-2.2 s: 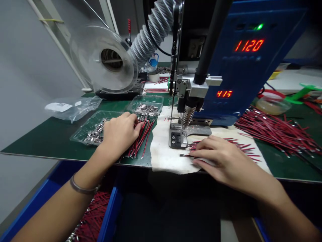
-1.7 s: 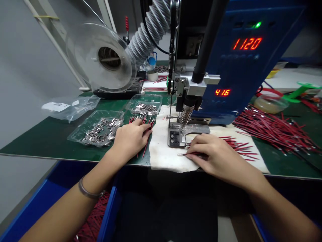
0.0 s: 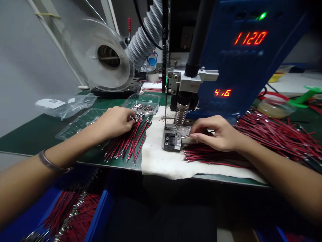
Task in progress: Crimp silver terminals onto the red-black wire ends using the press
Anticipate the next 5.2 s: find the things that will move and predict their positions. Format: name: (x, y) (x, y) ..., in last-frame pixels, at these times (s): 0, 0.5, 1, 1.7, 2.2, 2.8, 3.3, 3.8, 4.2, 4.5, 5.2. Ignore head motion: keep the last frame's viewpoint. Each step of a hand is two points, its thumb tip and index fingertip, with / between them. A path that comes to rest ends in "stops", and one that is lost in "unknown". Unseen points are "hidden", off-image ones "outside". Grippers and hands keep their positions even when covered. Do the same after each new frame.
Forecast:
small metal tweezers: (191, 137) (192, 136) (198, 140) (193, 156) (209, 152) (197, 146) (200, 146) (200, 147) (200, 149) (247, 123) (222, 150)
red-black wire with silver terminal: hidden (132, 131) (146, 164) (208, 166) (210, 165) (205, 165) (207, 168) (207, 169) (204, 170) (259, 137) hidden
left hand: (134, 121)/(135, 120) (134, 117)/(132, 119) (136, 126)/(129, 128) (197, 159)/(197, 161) (201, 162)/(200, 162) (196, 156)/(196, 158) (196, 162)/(198, 162) (197, 162)/(200, 164) (197, 164)/(198, 164) (158, 148)/(152, 160) (147, 155)/(147, 156)
right hand: (193, 137)/(193, 138) (193, 137)/(191, 138) (195, 142)/(191, 142) (199, 180)/(197, 171) (197, 174)/(204, 172) (196, 174)/(199, 170) (199, 166)/(207, 172) (200, 167)/(208, 173) (198, 167)/(206, 173) (245, 142)/(271, 153) (230, 148)/(227, 150)

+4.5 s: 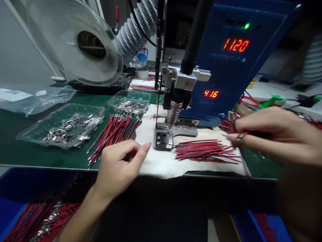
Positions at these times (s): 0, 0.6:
small metal tweezers: (232, 122) (210, 148)
left hand: (149, 149)/(142, 161) (137, 156)/(137, 157)
right hand: (231, 139)/(251, 149) (217, 146)/(215, 148)

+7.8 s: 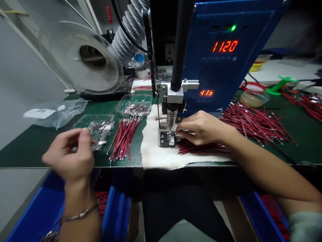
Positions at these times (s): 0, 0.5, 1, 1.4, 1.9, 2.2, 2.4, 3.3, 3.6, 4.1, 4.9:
small silver terminal: hidden hidden hidden hidden hidden hidden (105, 125) (168, 134) (168, 134) (163, 133) (158, 133)
left hand: (88, 132)/(84, 130) (93, 126)/(90, 124) (109, 130)/(100, 127) (111, 130)/(105, 131) (98, 122)/(96, 122) (109, 129)/(103, 132) (106, 126)/(101, 127) (167, 136)/(161, 139) (168, 136)/(162, 139) (164, 136)/(160, 141) (159, 134)/(158, 143)

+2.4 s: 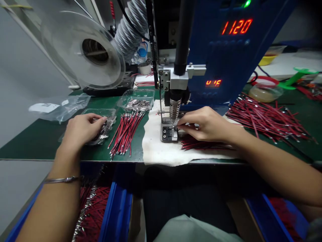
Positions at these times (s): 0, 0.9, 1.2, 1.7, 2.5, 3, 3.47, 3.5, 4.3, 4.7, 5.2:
small silver terminal: (106, 119) (170, 128) (170, 128) (165, 127) (159, 126) stops
left hand: (107, 120)/(102, 121) (169, 130)/(163, 133) (170, 130)/(163, 133) (166, 129)/(162, 135) (160, 127)/(160, 137) (161, 129)/(160, 138) stops

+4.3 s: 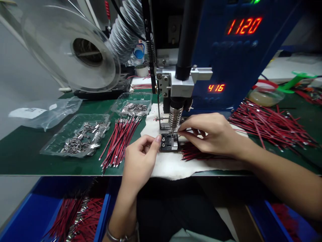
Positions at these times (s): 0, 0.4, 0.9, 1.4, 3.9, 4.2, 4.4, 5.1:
red-black wire: (194, 132) (194, 132) (195, 132) (196, 140) (205, 145) (201, 140) (200, 140) (200, 135)
small silver terminal: (159, 136) (160, 135) (160, 135) (159, 136) (90, 136) (91, 136) (91, 135) (154, 135)
left hand: (161, 138)/(158, 150) (161, 139)/(158, 150) (161, 139)/(158, 149) (160, 139)/(158, 150) (92, 140)/(84, 136) (92, 140)/(86, 136) (93, 139)/(88, 136) (155, 136)/(149, 135)
right hand: (184, 134)/(181, 133) (185, 132)/(181, 134) (186, 132)/(181, 133) (186, 142)/(181, 143) (205, 144)/(197, 144) (192, 142)/(190, 144) (193, 141)/(190, 144) (194, 139)/(192, 139)

